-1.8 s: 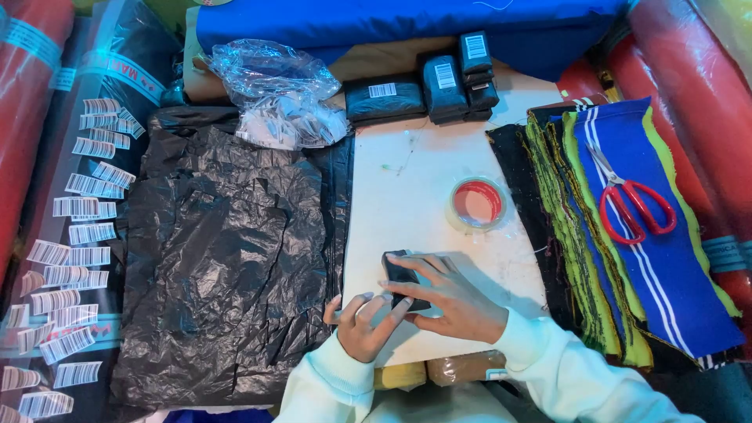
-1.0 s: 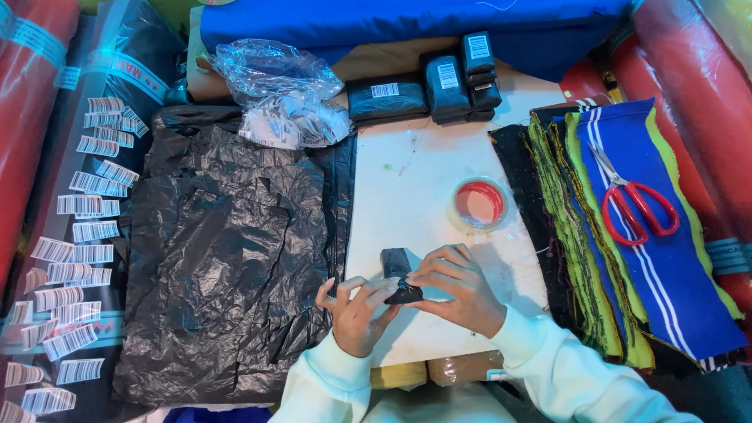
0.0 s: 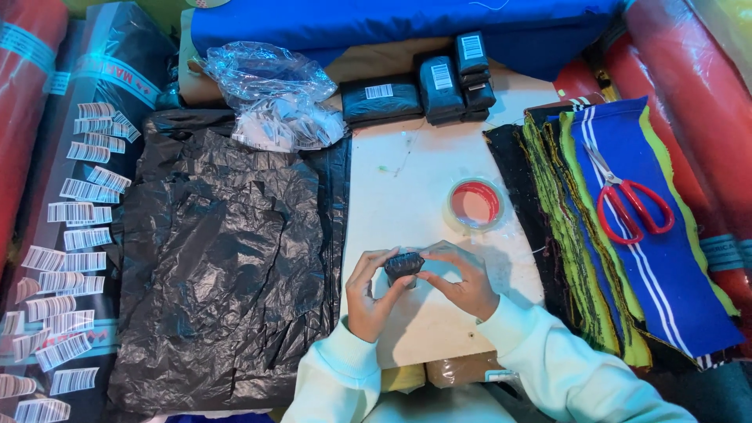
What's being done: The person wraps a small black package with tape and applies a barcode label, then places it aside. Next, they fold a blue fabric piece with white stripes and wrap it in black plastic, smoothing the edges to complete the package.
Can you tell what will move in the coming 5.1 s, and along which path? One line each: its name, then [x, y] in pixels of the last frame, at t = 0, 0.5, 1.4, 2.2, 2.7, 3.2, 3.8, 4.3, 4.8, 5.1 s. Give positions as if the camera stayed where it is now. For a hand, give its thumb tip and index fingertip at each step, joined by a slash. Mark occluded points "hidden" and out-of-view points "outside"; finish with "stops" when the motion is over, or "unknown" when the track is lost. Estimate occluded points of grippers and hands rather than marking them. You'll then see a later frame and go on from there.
small black plastic-wrapped package: [403, 266] [402, 266] [407, 285] [412, 291] [413, 292] [421, 288] [406, 264] [419, 265] stops
left hand: [411, 275]/[397, 248] [411, 275]/[399, 248] [429, 284]/[399, 291] [432, 288]/[403, 297] [437, 293]/[404, 295] [431, 303]/[410, 291] [426, 261]/[399, 258] [430, 271]/[416, 244] [431, 272]/[418, 249] [434, 272]/[420, 250]
right hand: [419, 274]/[424, 257] [415, 274]/[416, 259] [422, 273]/[420, 272] [414, 281]/[421, 275] [412, 277]/[418, 276] [425, 257]/[418, 260] [419, 264]/[417, 244] [425, 255]/[426, 253] [425, 252]/[428, 254] [429, 253]/[433, 254]

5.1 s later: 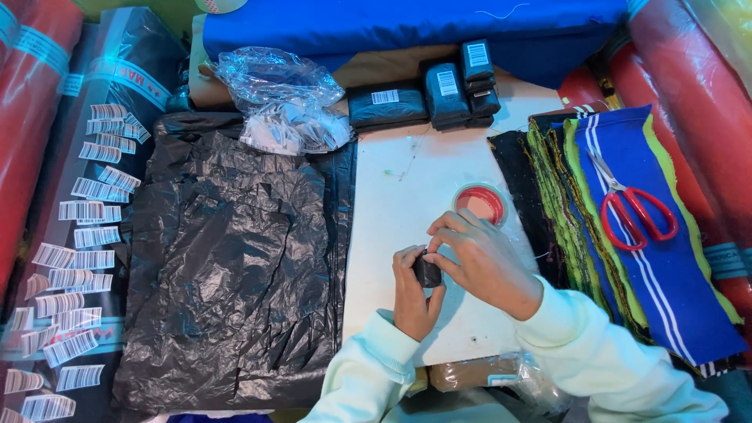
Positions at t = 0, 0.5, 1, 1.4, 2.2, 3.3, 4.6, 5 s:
small black plastic-wrapped package: [428, 269] [426, 271] [429, 276] [428, 273] [426, 271] [409, 267] [434, 282] [436, 282]
left hand: [438, 275]/[425, 252] [438, 273]/[425, 256] [443, 277]/[426, 257] [439, 274]/[428, 257] [435, 275]/[424, 256] [419, 276]/[404, 248] [413, 278]/[406, 278] [413, 277]/[407, 276]
right hand: [434, 255]/[438, 256] [430, 242]/[431, 254] [431, 261]/[437, 259] [431, 247]/[431, 257] [438, 261]/[438, 257] [441, 242]/[422, 231] [438, 293]/[414, 269] [443, 291]/[415, 267]

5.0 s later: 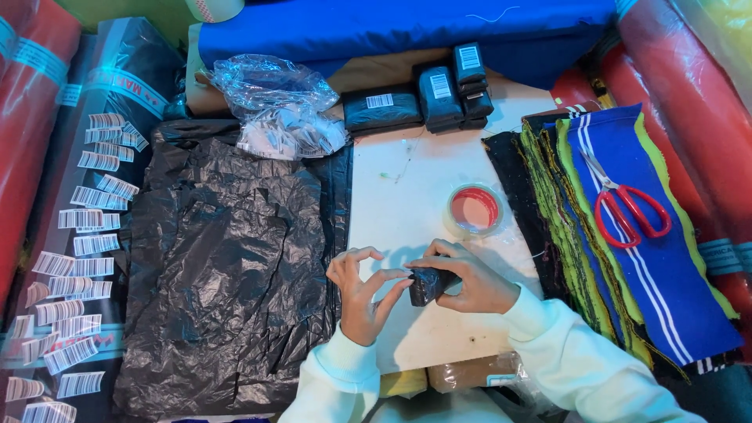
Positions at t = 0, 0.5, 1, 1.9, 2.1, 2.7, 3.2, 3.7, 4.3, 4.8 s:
small black plastic-wrapped package: [431, 284] [432, 293] [432, 295] [432, 301] [432, 299] [434, 296] [434, 298] [437, 282] [437, 277] [422, 281]
left hand: [409, 279]/[402, 279] [412, 285]/[407, 289] [411, 282]/[405, 293] [425, 300]/[415, 296] [428, 302]/[414, 290] [421, 294]/[420, 293] [421, 286]/[417, 291] [398, 280]/[413, 266] [404, 281]/[406, 283] [405, 262]/[409, 255]
right hand: [439, 293]/[411, 269] [439, 302]/[409, 285] [432, 304]/[410, 285] [415, 310]/[412, 287] [418, 310]/[413, 285] [422, 306]/[409, 277] [424, 307]/[418, 296] [429, 302]/[421, 282] [427, 298]/[412, 265] [414, 307]/[412, 259]

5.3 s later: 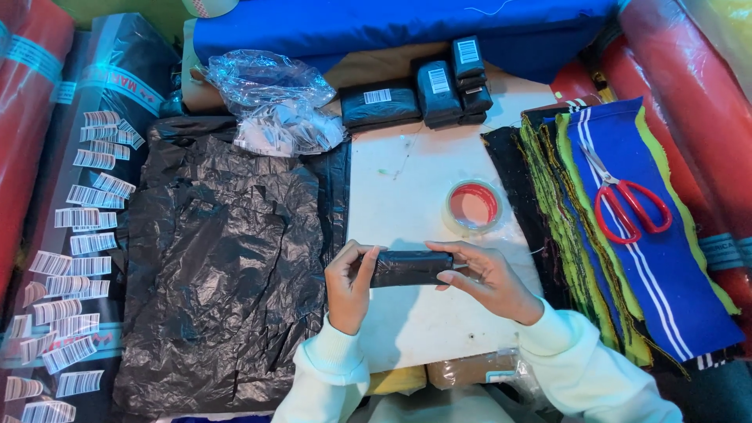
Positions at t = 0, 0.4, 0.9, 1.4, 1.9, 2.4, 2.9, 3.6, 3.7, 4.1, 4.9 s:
small black plastic-wrapped package: [411, 268] [413, 270] [415, 264] [420, 281] stops
left hand: [371, 245]/[385, 258] [367, 248]/[377, 277] [392, 272]/[390, 258] [413, 299]/[405, 272] [408, 302]/[397, 270] [406, 299]/[399, 268] [406, 302]/[397, 271] [407, 304]/[397, 269] stops
right hand: [442, 275]/[428, 245] [453, 261]/[431, 238] [451, 267]/[432, 248] [425, 296]/[416, 276] [427, 293]/[422, 267] [408, 290]/[401, 274] [420, 297]/[416, 268] [438, 297]/[434, 260] [442, 288]/[431, 267] [442, 287]/[431, 266] [438, 304]/[436, 260]

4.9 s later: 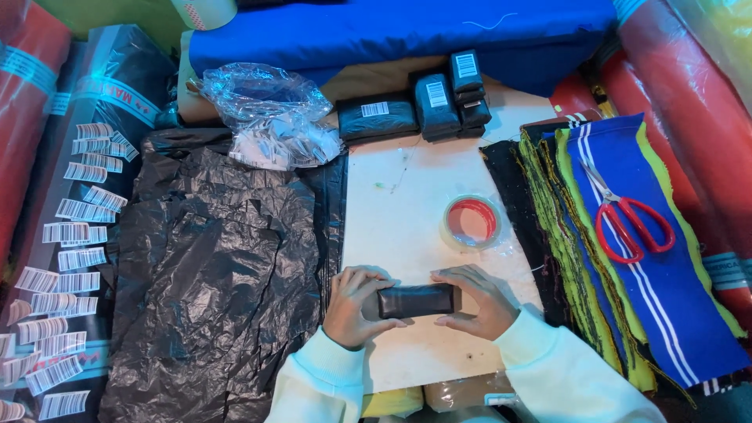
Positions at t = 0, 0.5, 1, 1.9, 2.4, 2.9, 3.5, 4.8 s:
small black plastic-wrapped package: [416, 301] [413, 303] [458, 252] [498, 110] [499, 106] [504, 136] [401, 306] [394, 307]
white barcode label: [66, 233] [66, 233] [66, 233] [66, 233] [66, 233] [66, 233] [66, 229] [404, 300]
left hand: [407, 326]/[394, 283] [405, 322]/[396, 280] [392, 307]/[370, 257] [391, 298]/[387, 276] [392, 298]/[389, 278] [200, 254]/[205, 243] [83, 220]/[97, 209] [390, 288]/[395, 318]
right hand: [436, 323]/[433, 276] [434, 320]/[424, 300] [496, 272]/[487, 247] [498, 132]/[505, 108] [496, 125]/[505, 99] [538, 162]/[542, 123] [438, 317]/[423, 294] [433, 293]/[431, 274]

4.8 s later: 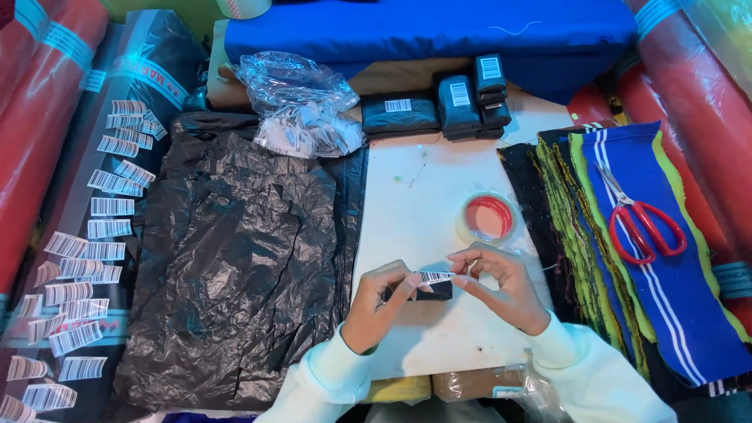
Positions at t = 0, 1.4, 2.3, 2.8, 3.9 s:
left hand: [416, 269]/[418, 300] [423, 305]/[412, 255] [422, 301]/[423, 271] [420, 300]/[422, 284] [415, 303]/[403, 257]
right hand: [453, 280]/[451, 262] [450, 280]/[442, 294] [449, 280]/[436, 291] [451, 279]/[441, 294] [417, 280]/[415, 281]

